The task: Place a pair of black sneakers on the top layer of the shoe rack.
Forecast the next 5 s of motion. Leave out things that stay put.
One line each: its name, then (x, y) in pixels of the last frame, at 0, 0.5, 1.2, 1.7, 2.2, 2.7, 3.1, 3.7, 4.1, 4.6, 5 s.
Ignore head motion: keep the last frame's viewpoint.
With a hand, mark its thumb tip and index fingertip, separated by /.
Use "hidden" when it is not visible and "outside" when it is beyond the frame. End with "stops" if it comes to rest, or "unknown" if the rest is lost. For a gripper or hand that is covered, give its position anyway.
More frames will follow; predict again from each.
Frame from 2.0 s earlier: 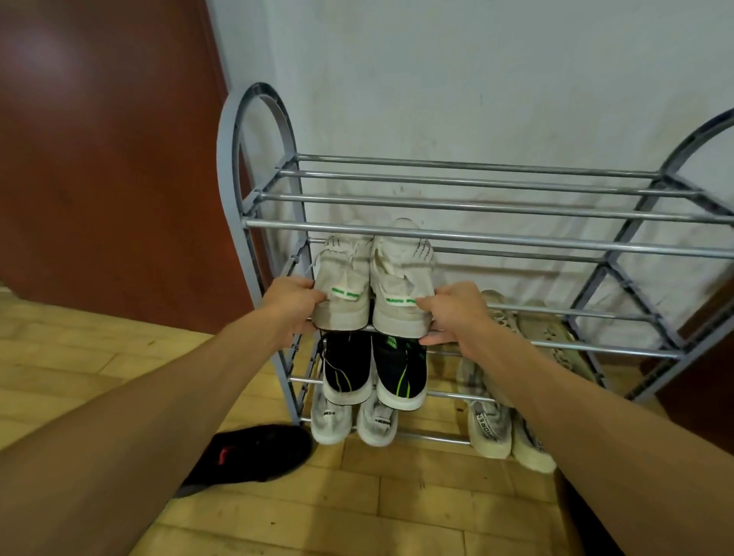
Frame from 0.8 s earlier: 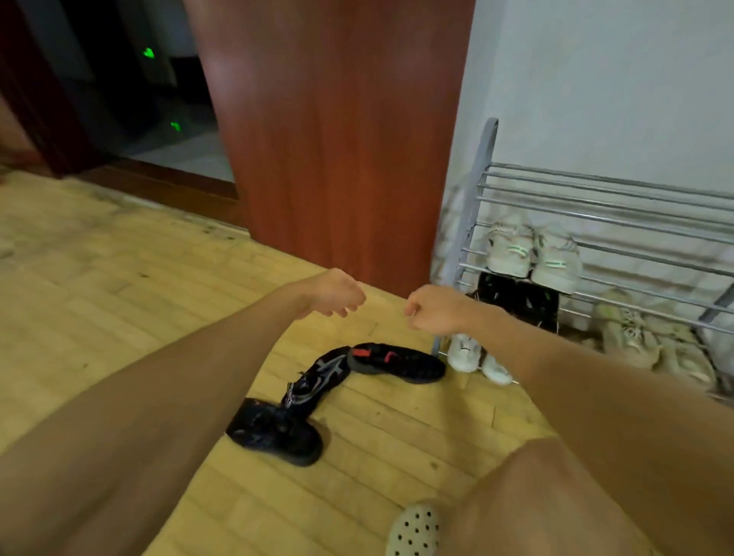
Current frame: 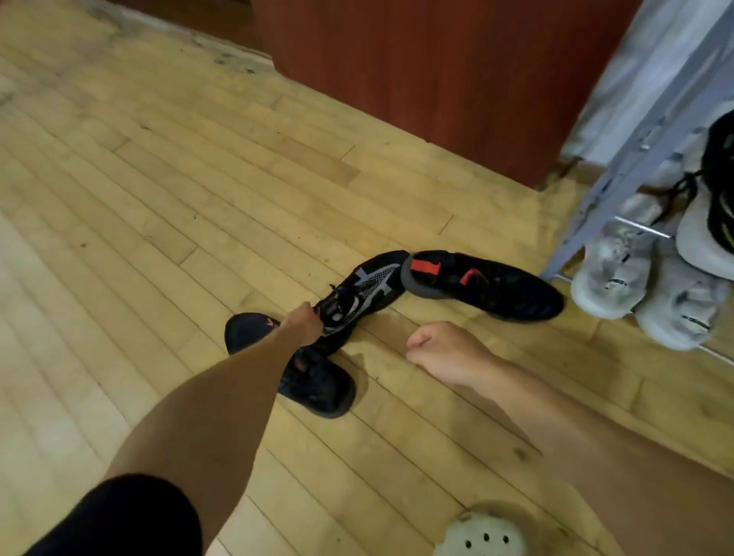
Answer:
black sneaker with gray pattern: (358, 298) (374, 316) outside hidden hidden outside outside hidden hidden hidden outside
left hand: (311, 316)/(308, 311) (367, 348)/(347, 351) outside/(661, 317) unknown
right hand: (418, 354)/(416, 352) (448, 351)/(444, 353) outside unknown

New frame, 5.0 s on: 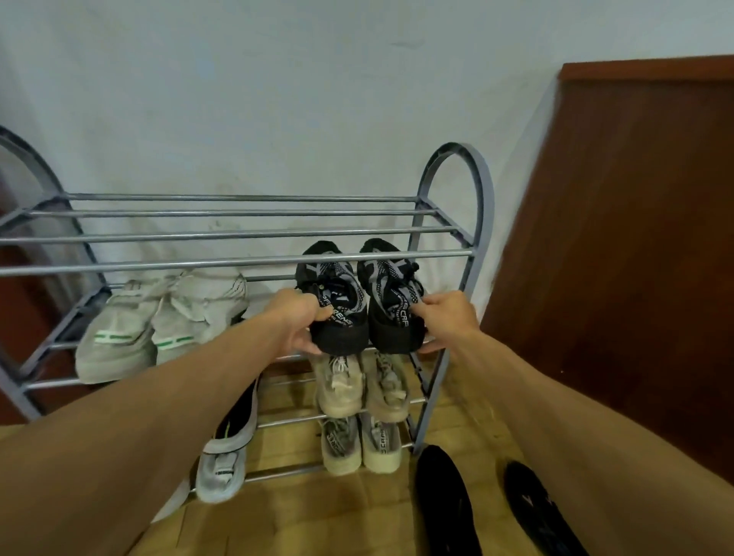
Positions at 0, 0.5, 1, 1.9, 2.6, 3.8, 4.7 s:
black sneaker with red heel tab: (446, 504) (446, 504) (446, 504) (446, 504) outside outside outside
left hand: (330, 314)/(329, 311) (336, 313)/(321, 322) (351, 392)/(346, 385) (463, 501)/(458, 507) (445, 519)/(434, 516) unknown
right hand: (411, 306)/(410, 313) (422, 306)/(412, 329) (433, 381)/(445, 373) (492, 527)/(505, 515) outside outside outside

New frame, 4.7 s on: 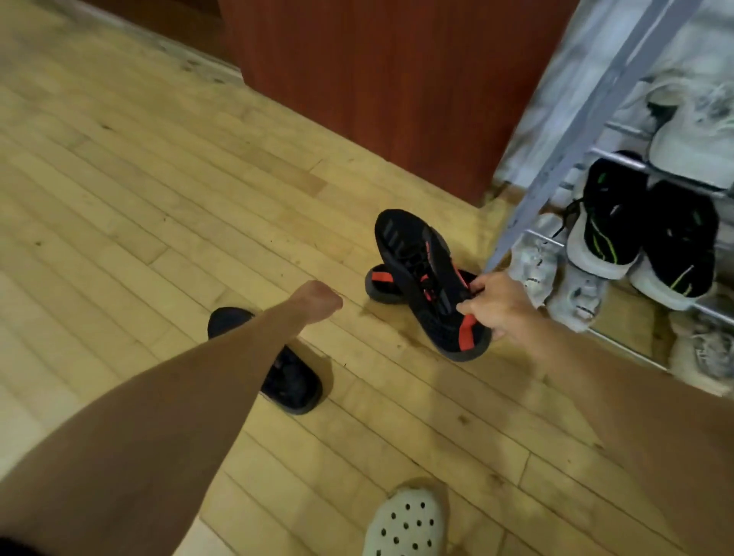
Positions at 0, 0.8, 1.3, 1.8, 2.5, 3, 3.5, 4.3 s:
black sneaker with red heel tab: (431, 283) (446, 341) (484, 373) (564, 383) outside outside outside outside
black sneaker with red heel tab: (390, 284) (432, 299) (437, 329) (456, 364) hidden outside outside outside
left hand: (339, 301)/(336, 306) (388, 308)/(369, 296) (416, 363)/(407, 363) (429, 406)/(436, 393) outside outside outside (512, 157)/(496, 169)
right hand: (457, 307)/(463, 306) (470, 368)/(472, 369) (508, 423)/(509, 414) (663, 390)/(640, 360) unknown

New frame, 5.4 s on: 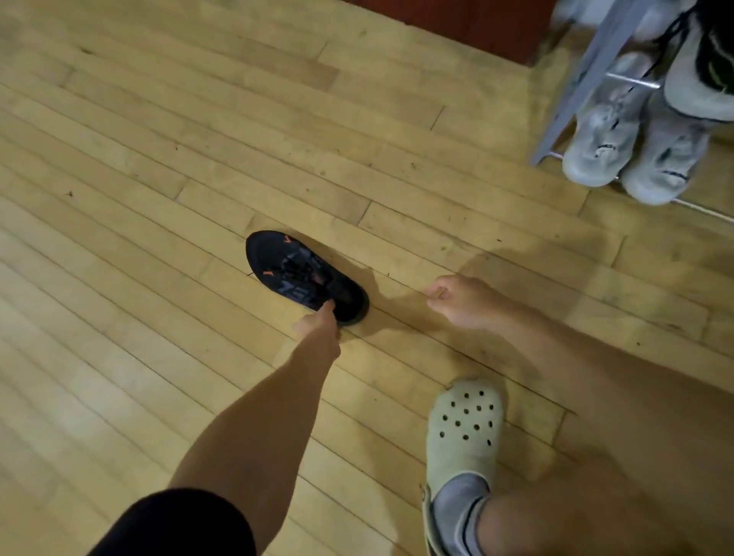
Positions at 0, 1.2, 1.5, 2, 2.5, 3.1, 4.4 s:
black sneaker with orange marks: (306, 277) hidden hidden outside outside outside hidden

